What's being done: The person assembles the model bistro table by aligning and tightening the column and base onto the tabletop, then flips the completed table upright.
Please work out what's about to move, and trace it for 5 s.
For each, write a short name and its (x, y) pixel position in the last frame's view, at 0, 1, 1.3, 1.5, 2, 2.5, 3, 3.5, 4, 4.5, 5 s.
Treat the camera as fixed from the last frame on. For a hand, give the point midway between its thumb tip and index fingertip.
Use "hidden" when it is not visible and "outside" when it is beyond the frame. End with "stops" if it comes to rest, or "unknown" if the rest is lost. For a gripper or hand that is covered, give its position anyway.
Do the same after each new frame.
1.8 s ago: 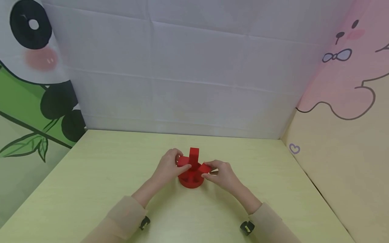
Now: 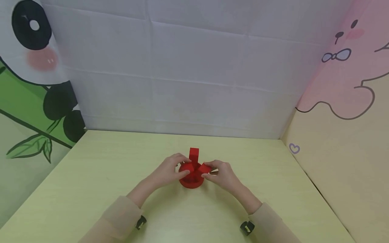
left hand: (185, 167) (180, 165) (178, 170) (178, 166) (178, 162) (178, 162) (182, 161) (183, 158) (185, 163) stops

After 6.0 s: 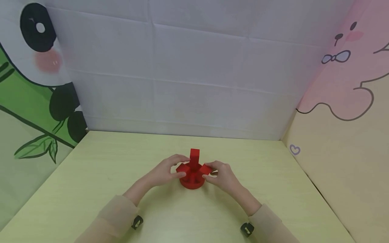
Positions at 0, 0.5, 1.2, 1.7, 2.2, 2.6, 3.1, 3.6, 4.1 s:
red plastic table leg: (183, 170) (182, 169) (182, 169) (185, 156) (191, 155) (194, 146) (195, 144) (192, 145) hidden
red round tabletop with attached legs: (192, 176) (192, 176) (192, 176) (193, 170) (196, 169) (198, 167) (197, 166) (195, 161) (195, 159)
left hand: (182, 167) (179, 170) (179, 168) (181, 153) (183, 150) (183, 147) (183, 168) (182, 162) (183, 157)
right hand: (198, 170) (198, 170) (199, 169) (204, 167) (198, 172) (202, 166) (205, 159) (202, 159) (200, 159)

